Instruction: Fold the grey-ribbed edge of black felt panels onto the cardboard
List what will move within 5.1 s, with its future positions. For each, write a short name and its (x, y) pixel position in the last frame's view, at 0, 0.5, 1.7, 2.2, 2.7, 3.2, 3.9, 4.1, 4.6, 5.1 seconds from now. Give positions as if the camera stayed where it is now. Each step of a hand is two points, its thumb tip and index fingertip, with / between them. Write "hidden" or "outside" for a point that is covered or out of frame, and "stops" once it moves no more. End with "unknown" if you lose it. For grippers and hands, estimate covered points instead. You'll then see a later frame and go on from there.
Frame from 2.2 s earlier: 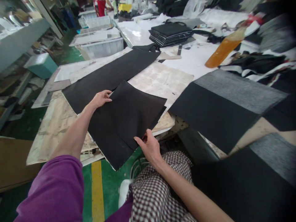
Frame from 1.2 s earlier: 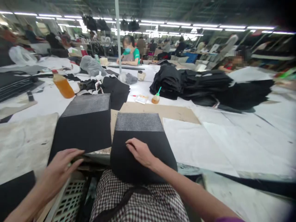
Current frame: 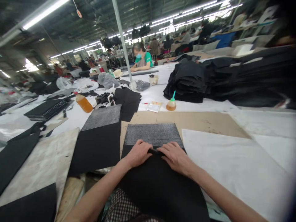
black felt panel: (161, 185) (160, 179) (168, 174) (168, 177) (161, 175) (154, 174) (151, 171) (151, 172) (150, 172) (156, 177)
left hand: (151, 154)/(152, 149) (127, 145)/(128, 138) (168, 148)/(173, 149) (169, 150)/(174, 150) (150, 148)/(154, 148) (147, 149)/(153, 148) (134, 149)/(139, 147) (129, 147)/(134, 145) (123, 148)/(128, 147) (126, 149)/(132, 147)
right hand: (164, 154)/(158, 151) (177, 154)/(176, 152) (186, 151)/(180, 151) (199, 152)/(190, 149) (177, 158)/(167, 148) (162, 155)/(155, 148) (148, 152)/(143, 147) (141, 154)/(137, 147) (141, 154)/(134, 146) (142, 155)/(136, 147)

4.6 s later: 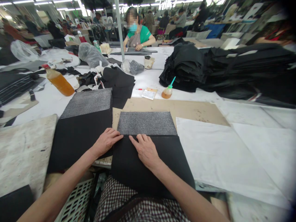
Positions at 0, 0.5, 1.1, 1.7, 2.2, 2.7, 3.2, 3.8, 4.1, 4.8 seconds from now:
black felt panel: (150, 164) (156, 167) (158, 169) (153, 149) (109, 185) outside outside outside outside outside
left hand: (117, 139)/(124, 137) (122, 141)/(128, 137) (132, 146)/(130, 143) (124, 127)/(116, 119) (53, 217)/(63, 191) unknown
right hand: (139, 145)/(130, 136) (140, 146)/(134, 138) (183, 146)/(181, 139) (177, 160)/(175, 154) unknown

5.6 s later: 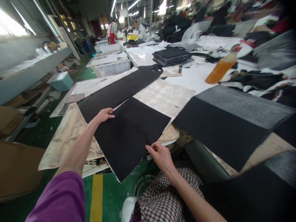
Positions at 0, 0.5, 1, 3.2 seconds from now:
black felt panel: (129, 133) (130, 133) (131, 133) (140, 132)
left hand: (115, 117)/(114, 112) (116, 117)/(114, 112) (116, 116)/(114, 112) (191, 124)/(200, 112)

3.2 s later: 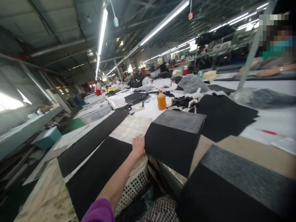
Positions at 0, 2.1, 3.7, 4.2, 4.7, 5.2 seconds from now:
black felt panel: (217, 202) outside outside outside outside outside
left hand: (143, 148)/(144, 137) outside outside outside (202, 157)/(206, 154) outside

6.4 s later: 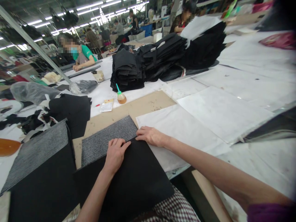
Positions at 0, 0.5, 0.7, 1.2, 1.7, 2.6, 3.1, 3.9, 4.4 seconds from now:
black felt panel: (126, 179) (126, 183) (125, 185) (121, 186) (118, 188) (112, 193) (109, 193) (108, 193) (116, 192)
left hand: (126, 146)/(130, 142) (125, 148)/(129, 143) (115, 152)/(118, 146) (107, 157)/(113, 154) (101, 161)/(107, 155) (80, 174)/(87, 167) (76, 180)/(84, 170) (68, 184)/(76, 176) (67, 188)/(74, 179)
right hand: (139, 140)/(137, 141) (137, 143)/(131, 140) (134, 151)/(126, 144) (133, 151)/(123, 146) (119, 160)/(111, 153) (102, 169)/(92, 164) (92, 172)/(86, 169) (86, 177)/(76, 173) (87, 178)/(78, 174)

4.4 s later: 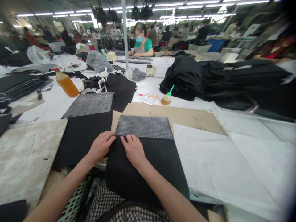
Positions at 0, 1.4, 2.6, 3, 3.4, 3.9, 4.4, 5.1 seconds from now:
black felt panel: (146, 170) (150, 171) (114, 209) outside outside outside outside outside
left hand: (111, 141)/(116, 139) (123, 136)/(120, 129) (81, 210)/(88, 191) unknown
right hand: (126, 144)/(121, 136) (182, 149)/(180, 150) unknown

